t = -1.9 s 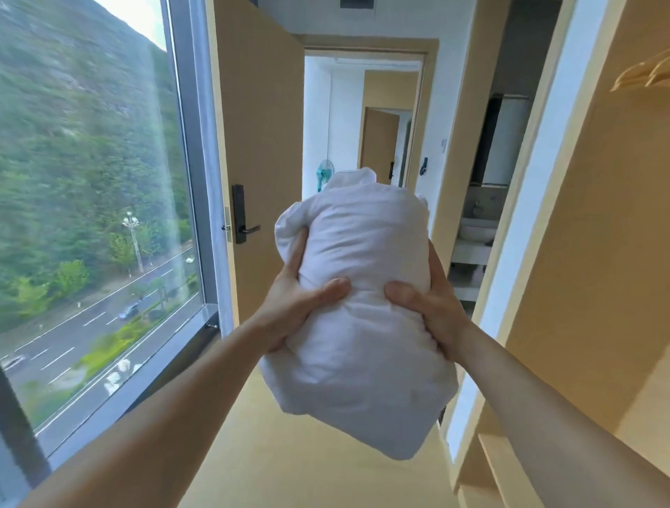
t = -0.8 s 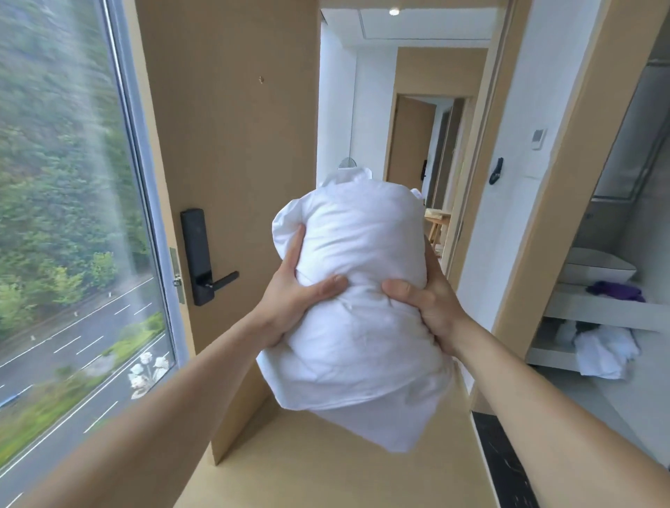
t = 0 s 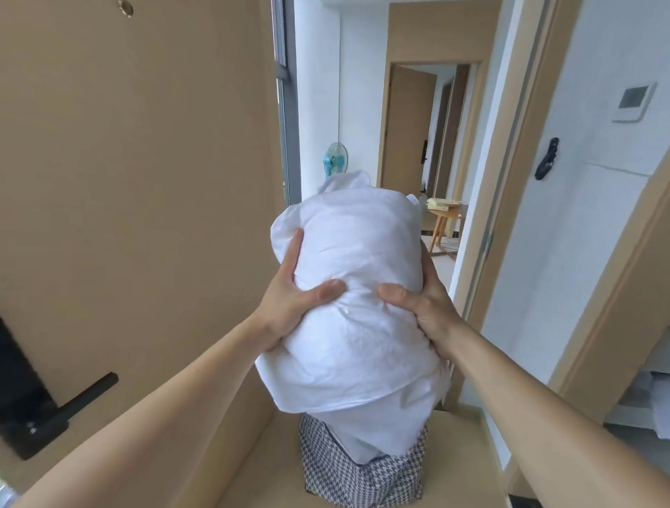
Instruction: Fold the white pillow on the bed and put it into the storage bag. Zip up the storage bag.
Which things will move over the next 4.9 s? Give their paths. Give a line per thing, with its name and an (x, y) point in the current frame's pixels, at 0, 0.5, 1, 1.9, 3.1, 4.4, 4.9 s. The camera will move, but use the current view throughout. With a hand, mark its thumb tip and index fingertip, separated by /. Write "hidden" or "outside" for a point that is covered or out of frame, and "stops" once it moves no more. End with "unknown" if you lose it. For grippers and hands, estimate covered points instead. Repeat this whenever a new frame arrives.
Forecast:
folded white pillow: (356, 312) (352, 268) (370, 347) (360, 401) (356, 398) stops
houndstooth storage bag: (362, 466) (362, 466) (362, 466) (362, 466) (362, 442) (346, 440) (349, 401)
left hand: (346, 289)/(307, 227) (344, 245)/(327, 219) (369, 314)/(353, 303) (360, 362)/(362, 355) (314, 348)/(314, 352) (313, 317)/(309, 327) (311, 300)/(314, 301)
right hand: (378, 294)/(402, 230) (358, 251)/(384, 225) (378, 318)/(390, 310) (374, 396)/(384, 386) (414, 374)/(422, 376) (391, 323)/(396, 334) (406, 289)/(393, 295)

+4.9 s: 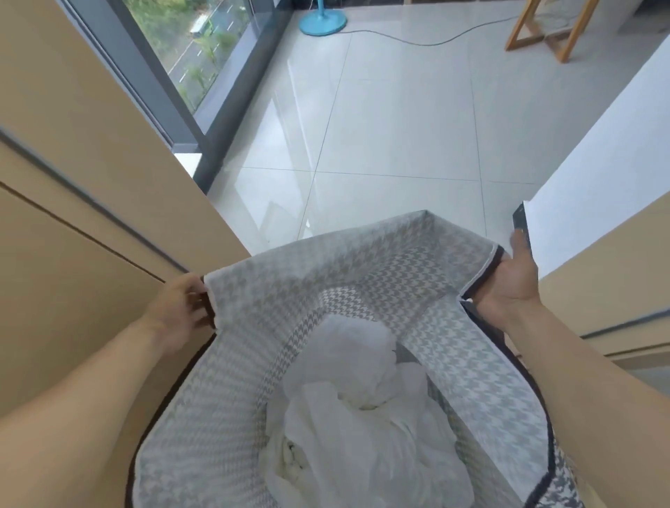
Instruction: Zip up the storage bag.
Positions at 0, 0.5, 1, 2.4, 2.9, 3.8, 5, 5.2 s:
houndstooth storage bag: (351, 388) (323, 475) outside outside (339, 471) (355, 460) (323, 502) (319, 507)
left hand: (208, 289)/(219, 289) outside outside (120, 387)/(115, 399) (201, 350)/(200, 357) (208, 324)/(202, 329) outside outside
right hand: (516, 227)/(461, 235) outside/(528, 244) outside (174, 484)/(182, 470) (177, 381)/(174, 403) (189, 482)/(175, 495) outside outside

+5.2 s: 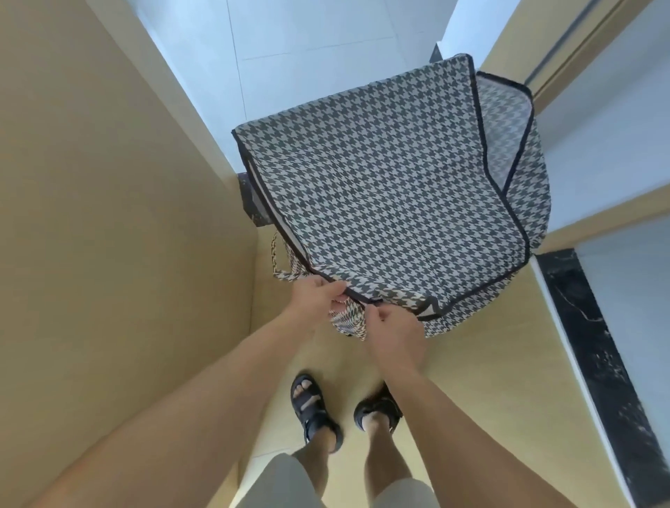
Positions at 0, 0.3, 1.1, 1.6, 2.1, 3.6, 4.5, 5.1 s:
houndstooth storage bag: (393, 197) (397, 207) (409, 221) (413, 220) (396, 222) (438, 214) (438, 190) (411, 171)
left hand: (343, 284)/(339, 290) (331, 273)/(328, 282) (347, 357)/(335, 355) (439, 313)/(430, 319) (518, 260)/(501, 262) (572, 212)/(550, 230) (509, 152)/(504, 159) (490, 106)/(482, 126)
right hand: (377, 305)/(373, 331) (414, 312)/(405, 325) (469, 304)/(473, 326) (499, 291)/(510, 314) (524, 247)/(520, 256) (555, 198)/(579, 203) (469, 61)/(479, 78) (445, 41)/(432, 47)

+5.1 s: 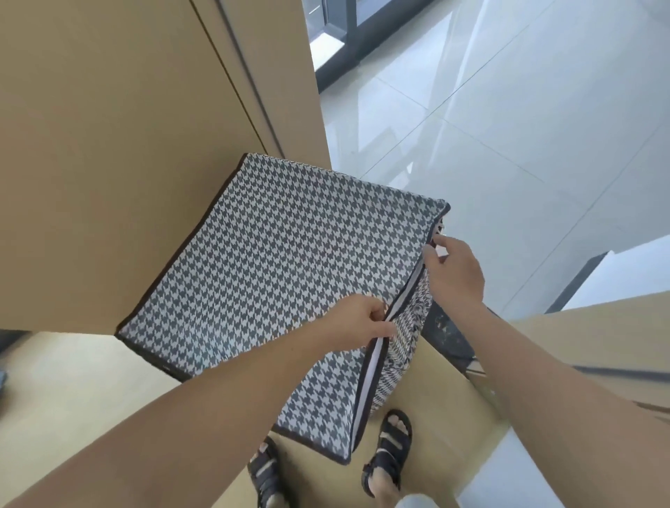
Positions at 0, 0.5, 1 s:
houndstooth storage bag: (293, 293) (284, 305) (275, 289)
left hand: (395, 326)/(375, 331) (222, 258)/(211, 245) (206, 222)/(204, 236)
right hand: (429, 242)/(433, 237) (361, 317)/(409, 314) (372, 325)/(364, 344)

